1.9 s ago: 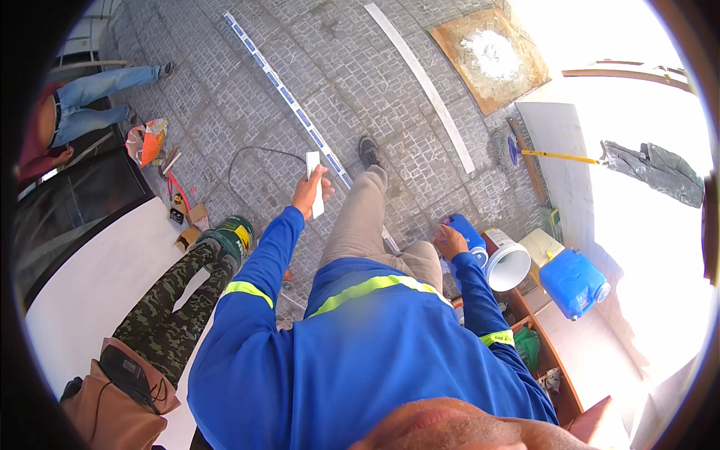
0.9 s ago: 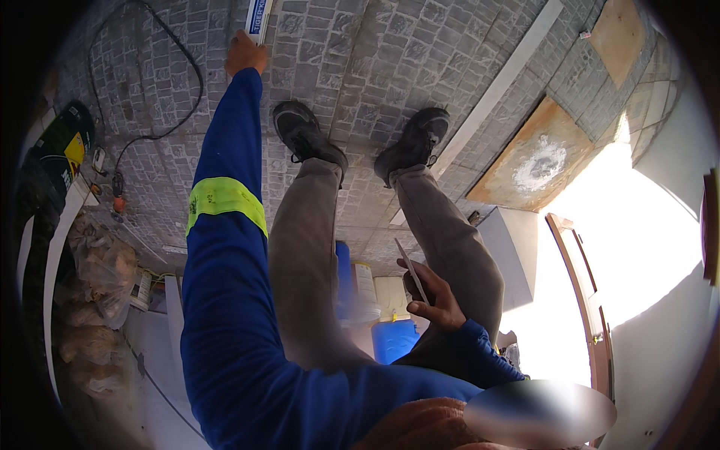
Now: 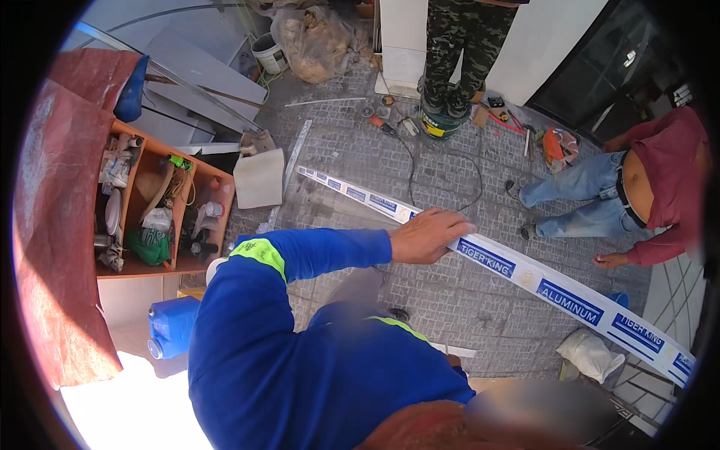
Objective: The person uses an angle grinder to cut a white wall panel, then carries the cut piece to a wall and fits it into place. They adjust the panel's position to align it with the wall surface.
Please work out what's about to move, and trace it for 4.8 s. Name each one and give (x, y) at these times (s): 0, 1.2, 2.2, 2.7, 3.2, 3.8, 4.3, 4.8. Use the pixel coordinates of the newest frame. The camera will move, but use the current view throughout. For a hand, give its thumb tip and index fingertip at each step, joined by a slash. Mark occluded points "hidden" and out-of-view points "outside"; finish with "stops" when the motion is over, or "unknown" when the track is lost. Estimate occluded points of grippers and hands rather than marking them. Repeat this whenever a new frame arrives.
small white panel offcut: hidden (395, 72) (362, 64) (333, 107) (276, 177) (261, 237) (319, 306) (339, 320)
long aluminum bar with blue labels: (484, 256) (184, 5) (204, 67) (204, 67) (204, 67) hidden hidden hidden
left hand: (449, 247)/(468, 230) (203, 16)/(192, 21) (300, 152)/(313, 168) (352, 197)/(368, 203) (375, 212)/(386, 221) (287, 233)/(293, 244) (318, 313)/(315, 307) (361, 331)/(346, 328)
right hand: (434, 352)/(443, 354) (392, 80)/(401, 83) (365, 68)/(371, 71) (338, 107)/(340, 110) (283, 169)/(280, 173) (264, 227)/(264, 231) (309, 290)/(312, 319) (302, 341)/(310, 347)

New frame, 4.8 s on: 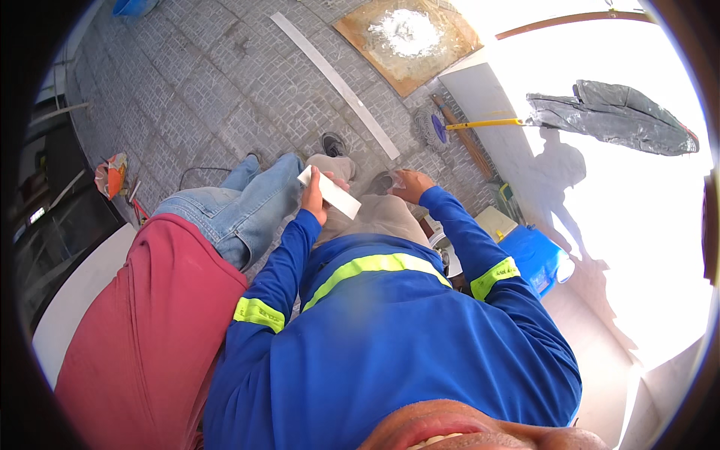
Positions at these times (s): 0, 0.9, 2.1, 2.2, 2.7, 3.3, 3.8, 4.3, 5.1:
small white panel offcut: (330, 192) (252, 76) (233, 13) outside hidden (123, 78) (224, 172) (349, 219) (382, 394)
long white wall panel strip: (338, 82) (338, 82) (321, 44) (302, 10) (122, 2) hidden (88, 235) (146, 344) (300, 362)
left hand: (314, 167)/(332, 175) (229, 76)/(249, 69) (235, 11)/(232, 13) outside/(197, 0) unknown
right hand: (390, 193)/(392, 173) (301, 13)/(303, 16) (259, 11)/(263, 12) outside/(245, 1) unknown

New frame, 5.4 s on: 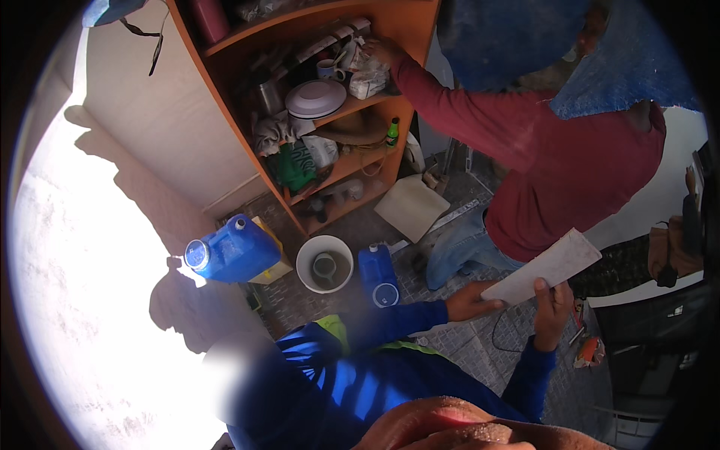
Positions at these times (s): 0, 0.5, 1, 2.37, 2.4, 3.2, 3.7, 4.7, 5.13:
long white wall panel strip: (533, 278) (538, 277) (532, 315) (499, 369) (500, 369) (487, 369) (485, 369) (484, 348) (487, 338)
left hand: (501, 304)/(509, 288) (505, 298)/(509, 287) (492, 311)/(494, 292) (310, 326)/(310, 317) (305, 329)/(306, 319) (348, 132)/(342, 128) (329, 134)/(325, 131) (284, 159)/(277, 155) (310, 140)/(304, 134)
right hand: (539, 280)/(541, 271) (467, 316)/(473, 303) (480, 318)/(483, 311) (499, 364)/(498, 366) (498, 366)/(497, 368) (499, 373)/(502, 374) (492, 371)/(494, 376) (490, 346)/(501, 352) (493, 335)/(501, 339)

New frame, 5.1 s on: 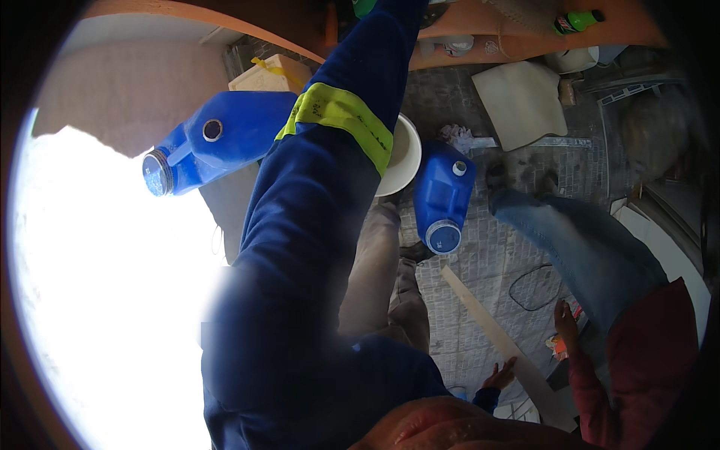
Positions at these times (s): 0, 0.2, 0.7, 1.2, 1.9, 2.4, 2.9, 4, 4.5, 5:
green plastic bag: (363, 7) (363, 7) (363, 7) (363, 7) outside (409, 7) (377, 7) (398, 10) (374, 7) (375, 5)
left hand: outside outside outside outside (406, 4)/outside outside (337, 16)/(346, 10) outside outside outside
right hand: (514, 360)/(517, 358) (514, 357)/(517, 353) (512, 361)/(515, 356) (514, 358)/(515, 355) (516, 350)/(518, 348) (511, 351)/(515, 349) (513, 348)/(516, 346) (508, 347)/(511, 345) stops

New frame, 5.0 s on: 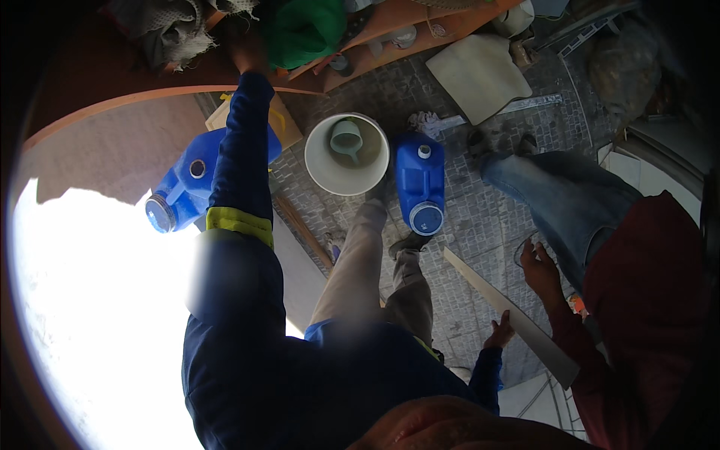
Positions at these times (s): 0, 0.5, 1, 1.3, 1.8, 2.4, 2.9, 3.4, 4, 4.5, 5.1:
long white wall panel strip: (512, 314) (513, 311) (510, 312) (508, 316) (506, 321) (505, 333) (506, 346) (488, 362) (450, 406) (430, 413) (465, 414)
green plastic bag: (304, 30) (308, 38) (300, 37) (304, 25) (278, 17) (272, 8) (276, 4) stops
left hand: (259, 20)/(246, 17) (301, 47)/(254, 25) (271, 56)/(247, 32) (314, 77)/(301, 42) (316, 53)/(342, 26) (288, 44)/(293, 17) (365, 288)/(350, 279) (384, 314)/(376, 297) outside (453, 440)/(457, 436) (469, 307)/(461, 303)
right hand: (507, 312)/(513, 310) (508, 311)/(513, 308) (505, 312)/(510, 310) (503, 314)/(507, 312) (502, 318)/(505, 316) (507, 337)/(505, 336) (514, 360)/(511, 359) (486, 361)/(486, 357) (451, 405)/(450, 400) (432, 409)/(432, 407) (468, 410)/(466, 408)

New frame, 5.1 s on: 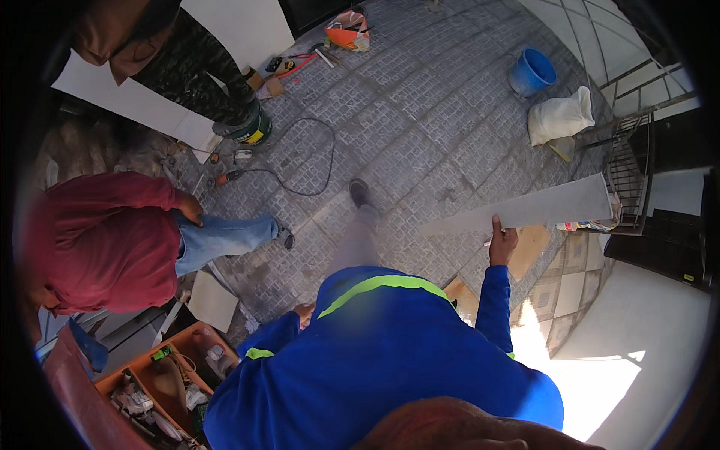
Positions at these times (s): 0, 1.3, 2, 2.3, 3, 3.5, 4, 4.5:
long white wall panel strip: (512, 213) outside outside outside outside outside stops
orange and white tool bag: (349, 32) (349, 32) (349, 32) (348, 32) (348, 37) (351, 53) (351, 47) (355, 42)
left hand: (316, 303)/(317, 312) (355, 71)/(356, 79) (370, 39)/(373, 48) (358, 32)/(362, 32) (349, 35)/(350, 38) (356, 38)/(357, 45) (355, 34)/(354, 36) (367, 24)/(358, 31)
right hand: (496, 218)/(499, 215) outside outside outside outside outside stops

